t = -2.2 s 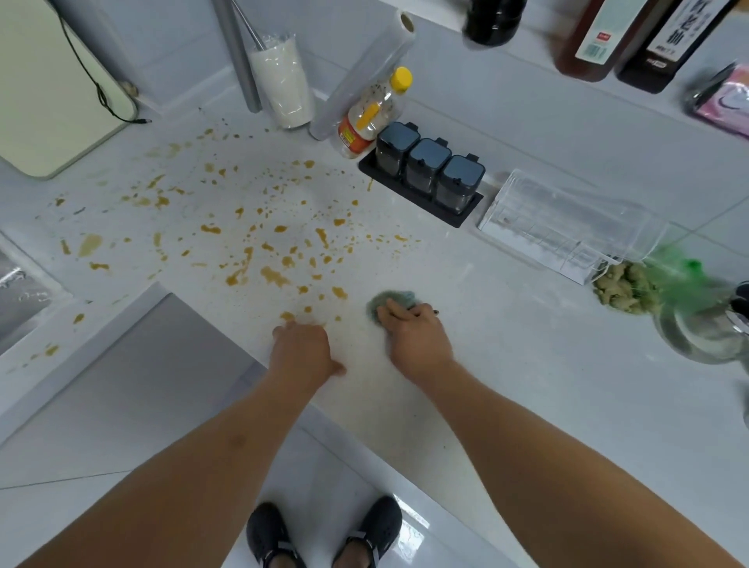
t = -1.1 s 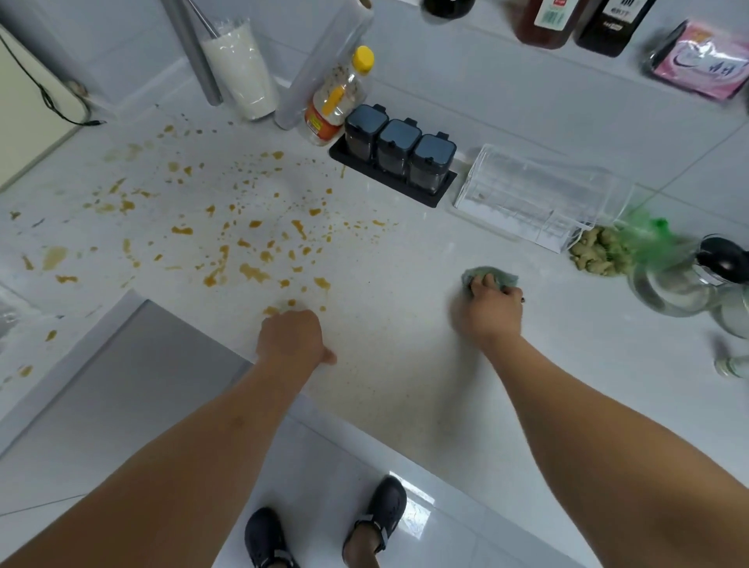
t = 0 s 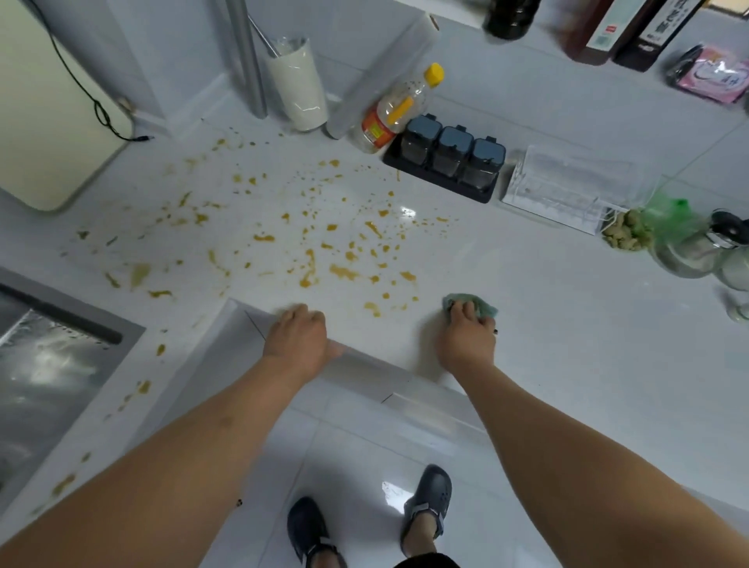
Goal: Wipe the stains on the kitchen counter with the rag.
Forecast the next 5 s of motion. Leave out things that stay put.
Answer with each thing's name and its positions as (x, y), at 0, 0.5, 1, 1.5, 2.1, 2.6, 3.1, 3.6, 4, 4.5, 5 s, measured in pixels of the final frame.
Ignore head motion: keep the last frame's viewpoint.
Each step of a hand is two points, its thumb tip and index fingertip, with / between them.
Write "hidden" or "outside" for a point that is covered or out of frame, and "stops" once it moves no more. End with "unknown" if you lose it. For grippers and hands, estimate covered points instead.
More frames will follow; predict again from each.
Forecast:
green-grey cleaning rag: (468, 307) (362, 302) (395, 311) (478, 289) (342, 298) (288, 291) (408, 305) (444, 269) (395, 297) (403, 260) (440, 295)
left hand: (343, 347)/(318, 323) (341, 352)/(338, 303) (379, 353)/(393, 323) (340, 334)/(331, 330) (256, 336)/(254, 313) (243, 336)/(248, 318) (313, 319)/(283, 304) (321, 321)/(291, 318) stops
right hand: (453, 333)/(459, 310) (344, 344)/(341, 316) (406, 350)/(381, 329) (481, 315)/(468, 288) (333, 335)/(336, 299) (294, 328)/(280, 298) (411, 338)/(401, 305) (428, 293)/(434, 271) (400, 339)/(388, 305) (391, 286)/(395, 263) (439, 328)/(434, 295)

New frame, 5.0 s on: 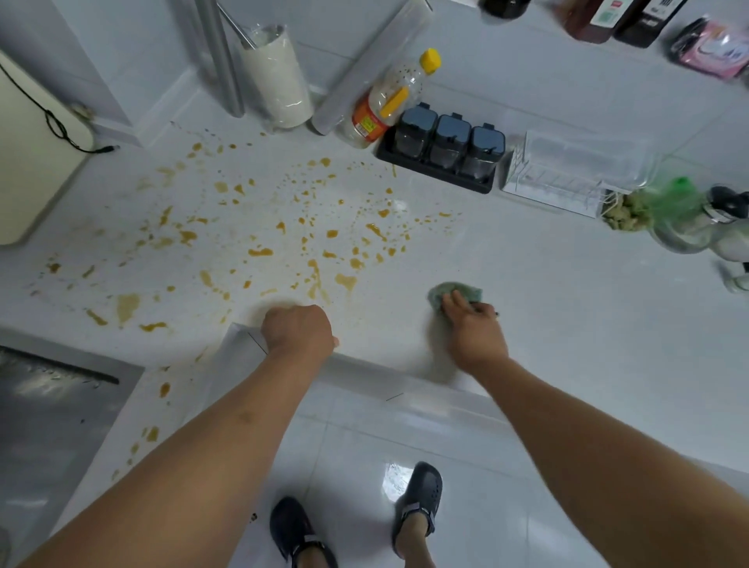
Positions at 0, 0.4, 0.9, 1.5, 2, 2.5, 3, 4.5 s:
green-grey cleaning rag: (454, 296) (400, 268) (386, 310) (396, 293) (309, 299) (479, 322) (393, 318) (468, 257)
left hand: (332, 336)/(309, 340) (332, 337)/(300, 336) (334, 339)/(301, 334) (312, 341)/(280, 324) (281, 360)/(277, 349) (280, 362)/(274, 347) (310, 349)/(303, 350) (377, 310)/(379, 305)
right hand: (457, 332)/(447, 296) (385, 299)/(389, 273) (384, 341)/(373, 325) (392, 311)/(382, 305) (318, 342)/(304, 306) (471, 352)/(470, 325) (402, 361)/(386, 324) (474, 276)/(463, 266)

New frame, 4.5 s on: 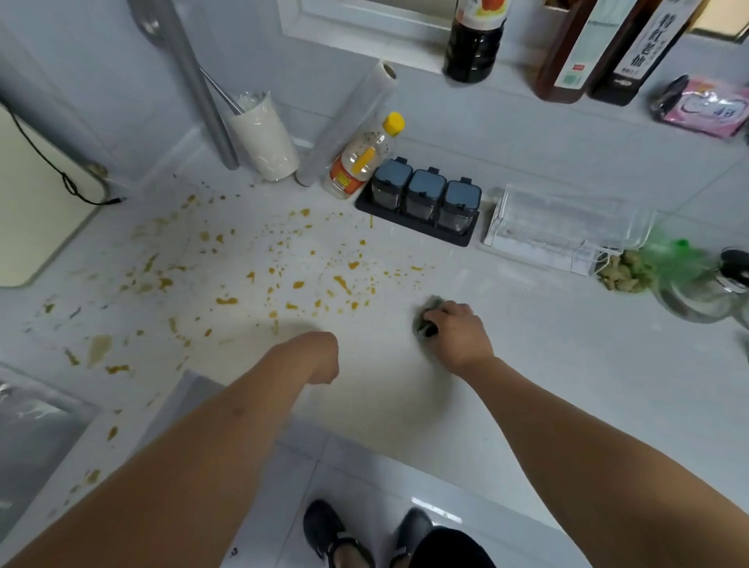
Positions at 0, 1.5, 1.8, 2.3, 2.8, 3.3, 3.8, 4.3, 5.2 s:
green-grey cleaning rag: (429, 316) (379, 276) (426, 276) (367, 302) (427, 266) (367, 308) (421, 265) (308, 301) (262, 328)
left hand: (324, 367)/(328, 363) (367, 353)/(339, 341) (365, 352)/(336, 345) (368, 353)/(335, 347) (364, 357)/(331, 355) (364, 355)/(331, 352) (307, 353)/(276, 345) (265, 383)/(230, 382) (266, 383)/(242, 373)
right hand: (433, 337)/(425, 324) (387, 293)/(379, 270) (447, 296)/(428, 269) (381, 319)/(365, 294) (422, 287)/(426, 269) (388, 325)/(366, 307) (420, 291)/(419, 270) (309, 328)/(311, 300) (275, 354)/(264, 327)

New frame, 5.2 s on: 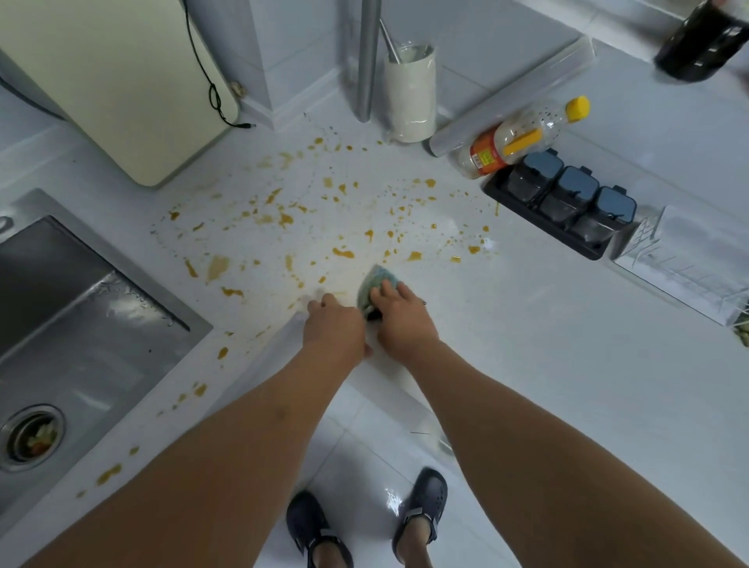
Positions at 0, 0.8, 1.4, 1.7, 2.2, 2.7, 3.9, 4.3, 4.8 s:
green-grey cleaning rag: (377, 289) (374, 300) (507, 271) (514, 251) (500, 214) (478, 235) (509, 232) (438, 262) (495, 223)
left hand: (372, 346)/(347, 329) (364, 339)/(344, 321) (415, 299)/(407, 300) (425, 308)/(414, 298) (430, 314)/(420, 293) (429, 310)/(419, 289) (427, 313)/(418, 293) (428, 311)/(420, 292) (431, 289)/(400, 278)
right hand: (386, 319)/(377, 289) (374, 334)/(371, 301) (518, 298)/(510, 265) (524, 275)/(514, 245) (505, 230)/(504, 221) (484, 254)/(474, 234) (514, 251)/(507, 232) (452, 286)/(434, 265) (502, 244)/(492, 225)

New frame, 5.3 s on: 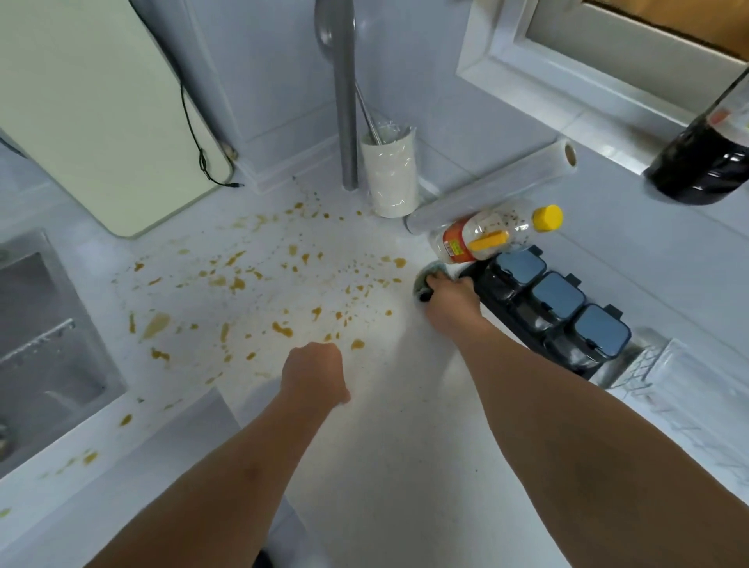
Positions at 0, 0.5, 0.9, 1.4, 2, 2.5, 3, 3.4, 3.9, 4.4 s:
green-grey cleaning rag: (429, 280) (431, 298) (362, 329) (456, 358) (258, 365) (193, 368) (147, 402) (177, 374) (92, 433) (1, 493)
left hand: (341, 395)/(327, 380) (345, 394)/(330, 379) (346, 385)/(325, 377) (330, 407)/(311, 388) (195, 426)/(191, 410) (87, 496)/(53, 431) (80, 501)/(51, 438) outside outside outside
right hand: (433, 300)/(429, 281) (438, 319)/(430, 296) (365, 354)/(359, 323) (449, 383)/(458, 353) (258, 396)/(262, 356) (194, 395)/(196, 357) (152, 428)/(145, 396) (178, 400)/(183, 363) (91, 466)/(100, 418) outside/(13, 480)

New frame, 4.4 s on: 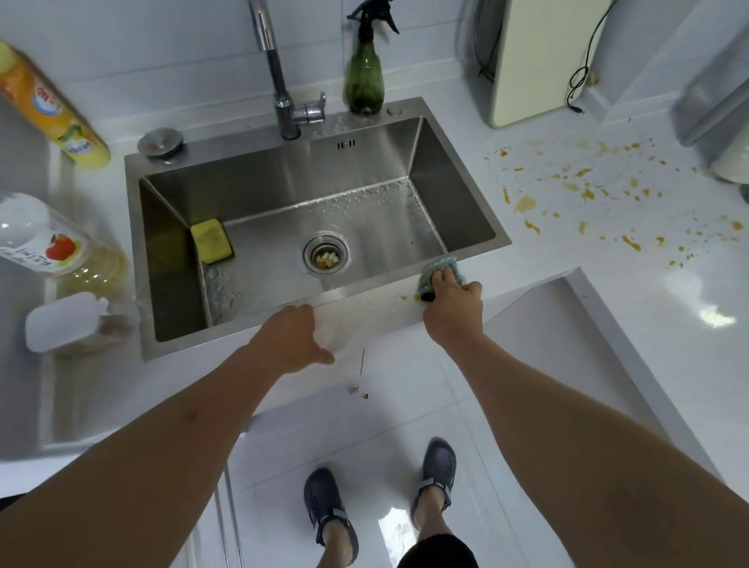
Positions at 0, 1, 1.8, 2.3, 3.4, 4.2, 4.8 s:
green-grey cleaning rag: (439, 278) (407, 296) (334, 300) (304, 313) (554, 240) (727, 280) (634, 256)
left hand: (335, 360)/(311, 327) (315, 360)/(308, 322) (260, 346)/(265, 320) (294, 339)/(297, 335) (528, 287)/(505, 256) (548, 273)/(538, 271) (547, 270)/(528, 260)
right hand: (441, 304)/(438, 273) (432, 304)/(411, 295) (332, 337)/(329, 303) (300, 342)/(295, 326) (565, 261)/(546, 246) (722, 298)/(717, 280) (632, 284)/(627, 255)

